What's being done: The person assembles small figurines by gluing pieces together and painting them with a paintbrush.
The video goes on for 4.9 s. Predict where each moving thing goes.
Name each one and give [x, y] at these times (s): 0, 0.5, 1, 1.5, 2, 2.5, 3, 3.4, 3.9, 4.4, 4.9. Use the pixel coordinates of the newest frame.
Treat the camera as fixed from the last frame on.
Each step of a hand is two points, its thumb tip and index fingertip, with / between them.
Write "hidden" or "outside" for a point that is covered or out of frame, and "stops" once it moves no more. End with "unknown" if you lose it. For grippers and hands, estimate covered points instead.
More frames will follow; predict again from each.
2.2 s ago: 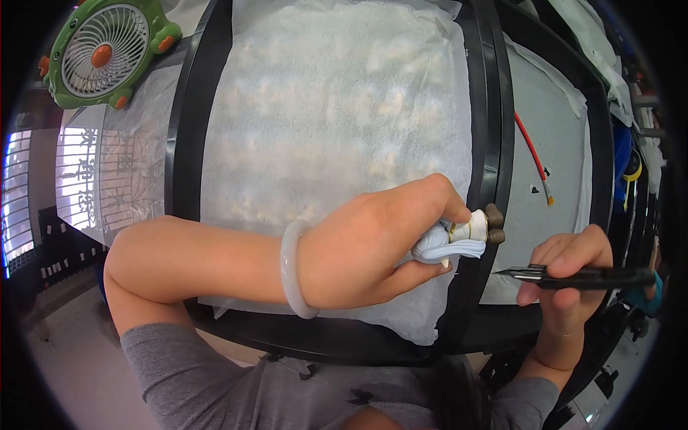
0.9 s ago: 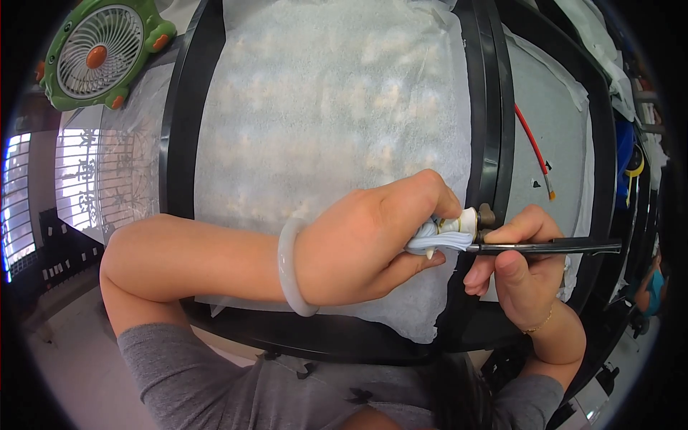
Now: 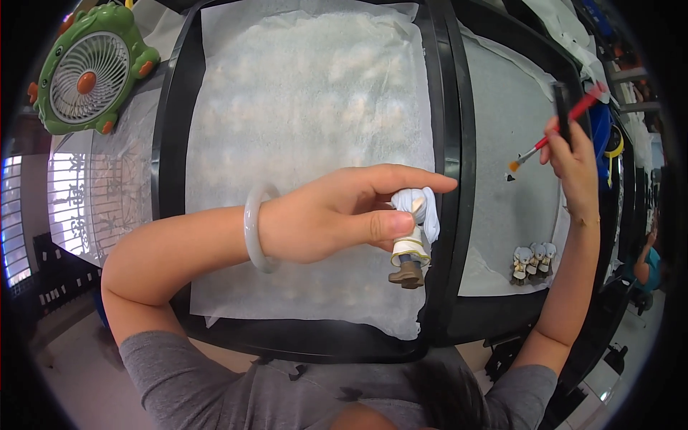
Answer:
blue-haired figurine in white dress: [412, 234] [408, 255] [402, 262] [408, 206] [226, 39] [220, 34] [224, 36] [216, 31] [224, 34] stops
black craft knife: [562, 116] [567, 244] [536, 142] [546, 139] [565, 191] [608, 181] [612, 182] [639, 203] [619, 202] [626, 212] [611, 197]
red paintbrush: [555, 129] [529, 219] [543, 144] [505, 155] stops
blue-haired figurine in white dress: [520, 266] [520, 266] [520, 266] [520, 266] [520, 266] [520, 266] [520, 266] [520, 266] [521, 248] [518, 196] [440, 202]
left hand: [418, 226]/[444, 188] [421, 237]/[433, 229] [424, 240]/[455, 241] [413, 185]/[440, 178] [227, 62]/[233, 19] [221, 57]/[227, 15] [215, 62]/[232, 16] [225, 46]/outside [520, 265]/[519, 251] [523, 202]/[502, 127] [408, 278]/[445, 97]
right hand: [549, 135]/[545, 136] [539, 214]/[524, 193] [538, 159]/[539, 162] [541, 151]/[540, 159] [555, 208]/[549, 212] [591, 191]/[577, 191] [601, 186]/[586, 187] [642, 193]/[629, 193] [638, 180]/[628, 199] [630, 194]/[621, 214] [612, 179]/[606, 203]

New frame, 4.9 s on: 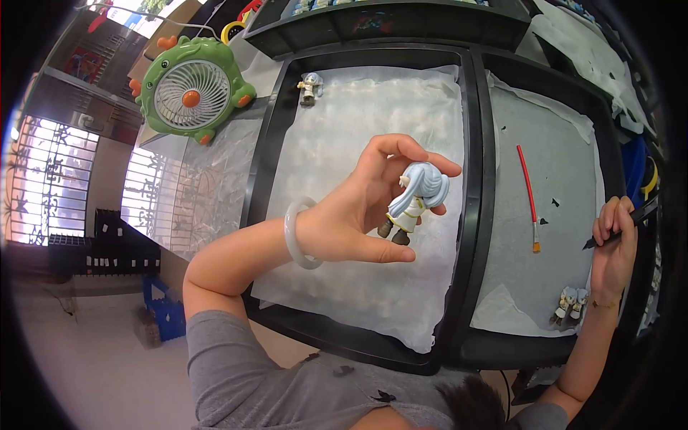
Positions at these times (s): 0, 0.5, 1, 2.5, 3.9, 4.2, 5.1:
black craft knife: [626, 224] [620, 228] hidden [618, 232] [646, 244] [651, 253] [622, 231]
blue-haired figurine in white dress: [413, 202] [413, 220] [413, 226] [410, 206] [327, 88] stops
blue-haired figurine in white dress: [563, 306] [563, 306] [563, 306] [563, 306] [563, 306] [554, 307] [438, 214]
left hand: [409, 266]/[428, 146] [416, 253]/[432, 187] [417, 257]/[423, 197] [417, 243]/[405, 181] [569, 297]/[568, 281] [561, 299]/[566, 280] [414, 261]/[465, 172]

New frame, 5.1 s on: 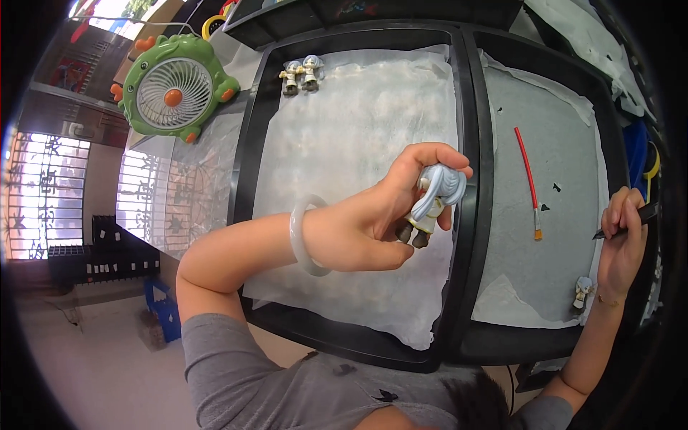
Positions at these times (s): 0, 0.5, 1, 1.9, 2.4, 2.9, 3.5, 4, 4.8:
black craft knife: [629, 221] [632, 226] [630, 224] [629, 221] [634, 233] [648, 214] [650, 225] [590, 201] [599, 204]
blue-haired figurine in white dress: [432, 204] [441, 209] [430, 217] [336, 68] [338, 71] stops
blue-haired figurine in white dress: [582, 295] [582, 295] [582, 295] [582, 295] [582, 295] [582, 295] [553, 233] [433, 224] [422, 225]
left hand: [407, 256]/[461, 157] [410, 244]/[457, 164] [415, 247]/[429, 187] [337, 92]/[342, 52] [323, 92]/[339, 55] [578, 267]/[585, 263] [555, 229]/[560, 197] [410, 266]/[453, 165] [413, 263]/[446, 188]
right hand: [630, 201]/[623, 226] [632, 204]/[626, 230] [631, 204]/[628, 229] [631, 202]/[625, 227] [643, 215]/[634, 238] unknown

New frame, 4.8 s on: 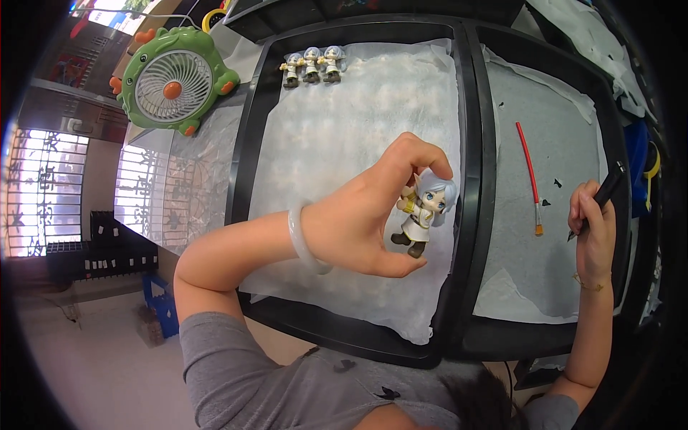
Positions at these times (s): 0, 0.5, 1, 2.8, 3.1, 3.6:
black craft knife: [599, 199] [600, 199] [601, 198] [506, 185] [521, 173] [530, 184]
blue-haired figurine in white dress: [424, 213] [422, 210] [422, 215] [350, 62] [359, 58] [353, 57]
left hand: [413, 254]/[448, 175] [423, 252]/[427, 172] [424, 259]/[415, 183] [346, 77]/[349, 41] [353, 74]/[355, 41] [347, 70]/[349, 39]
right hand: [583, 191]/[586, 212] [583, 192]/[585, 213] [581, 192]/[583, 213] [531, 210]/[535, 207] [541, 200]/[547, 187] [617, 262]/[634, 253]

